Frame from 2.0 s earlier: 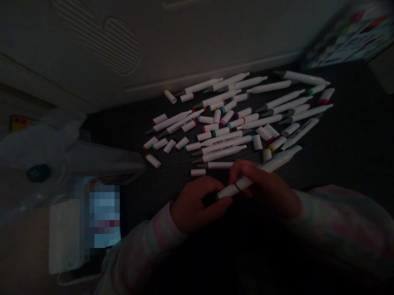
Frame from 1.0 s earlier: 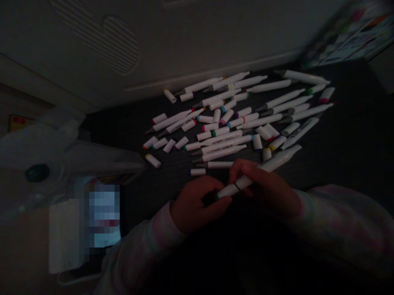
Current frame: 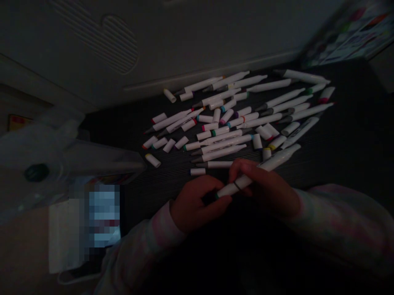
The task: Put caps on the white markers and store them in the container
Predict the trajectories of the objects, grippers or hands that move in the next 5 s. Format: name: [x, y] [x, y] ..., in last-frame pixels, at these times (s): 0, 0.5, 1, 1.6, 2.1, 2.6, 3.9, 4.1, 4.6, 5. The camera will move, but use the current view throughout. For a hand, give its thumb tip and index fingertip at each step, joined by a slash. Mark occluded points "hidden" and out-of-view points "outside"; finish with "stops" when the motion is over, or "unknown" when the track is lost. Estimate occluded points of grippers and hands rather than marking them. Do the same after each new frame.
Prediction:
left hand: [229, 200]/[227, 197] [229, 200]/[227, 197] [229, 200]/[227, 197] [229, 199]/[227, 197] [229, 200]/[227, 197] [229, 200]/[227, 197] [230, 201]/[227, 198] [230, 203]/[227, 200] [227, 213]/[230, 202] [226, 211]/[229, 202]

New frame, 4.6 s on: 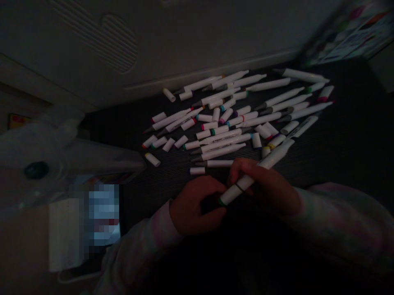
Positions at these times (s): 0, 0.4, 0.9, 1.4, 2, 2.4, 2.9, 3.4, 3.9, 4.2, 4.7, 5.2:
left hand: [227, 211]/[229, 201] [225, 209]/[229, 201] [228, 211]/[226, 205] [236, 215]/[234, 201] [242, 218]/[231, 200] [240, 217]/[231, 200] [239, 216]/[231, 200] [238, 211]/[231, 201] [236, 205]/[230, 203] stops
right hand: [237, 164]/[233, 184] [237, 164]/[233, 184] [237, 168]/[237, 182] [236, 167]/[242, 181] [237, 167]/[243, 180] [237, 167]/[243, 180] [237, 166]/[243, 180] [237, 163]/[244, 178] [238, 160]/[242, 175] stops

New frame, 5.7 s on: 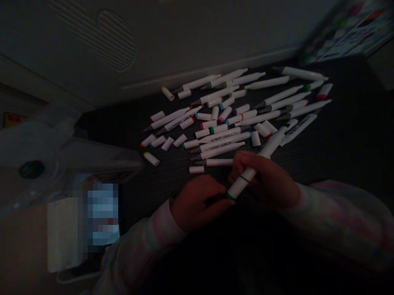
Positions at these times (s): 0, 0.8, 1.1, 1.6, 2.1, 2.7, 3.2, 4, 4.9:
right hand: [238, 157]/[243, 173] [237, 158]/[243, 174] [238, 158]/[243, 174] [237, 159]/[243, 174] [237, 159]/[243, 174] [237, 159]/[241, 174] [237, 159]/[241, 174] [237, 158]/[236, 175] [239, 157]/[231, 180]

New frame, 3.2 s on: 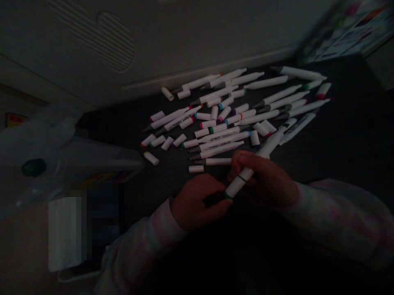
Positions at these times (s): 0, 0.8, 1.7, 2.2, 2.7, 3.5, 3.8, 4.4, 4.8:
left hand: [231, 202]/[228, 198] [230, 201]/[227, 198] [227, 200]/[224, 198] [226, 201]/[223, 199] [226, 201]/[225, 197] [175, 198]/[178, 197] [138, 192]/[140, 192] [200, 193]/[201, 188] [229, 201]/[226, 189]
right hand: [236, 158]/[240, 173] [236, 157]/[235, 174] [238, 156]/[230, 179] stops

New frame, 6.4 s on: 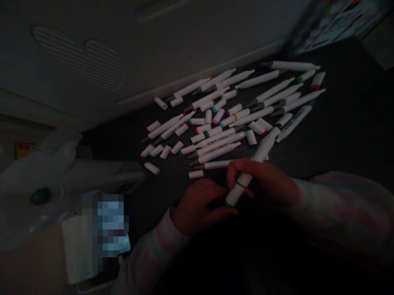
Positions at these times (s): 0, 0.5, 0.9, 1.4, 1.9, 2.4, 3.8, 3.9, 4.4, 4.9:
left hand: [240, 214]/[230, 200] [240, 214]/[231, 200] [233, 208]/[231, 201] [229, 208]/[228, 202] [229, 207]/[227, 203] [228, 206]/[226, 203] [228, 206]/[225, 204] [228, 206]/[224, 204] [237, 209]/[224, 205] [239, 211]/[226, 206]
right hand: [232, 162]/[230, 187] [232, 163]/[230, 186] [231, 163]/[228, 183] [230, 166]/[228, 185] [230, 166]/[229, 184] [229, 166]/[227, 183] [246, 154]/[241, 177] [245, 152]/[241, 176] [241, 148]/[244, 174] [239, 152]/[244, 175]

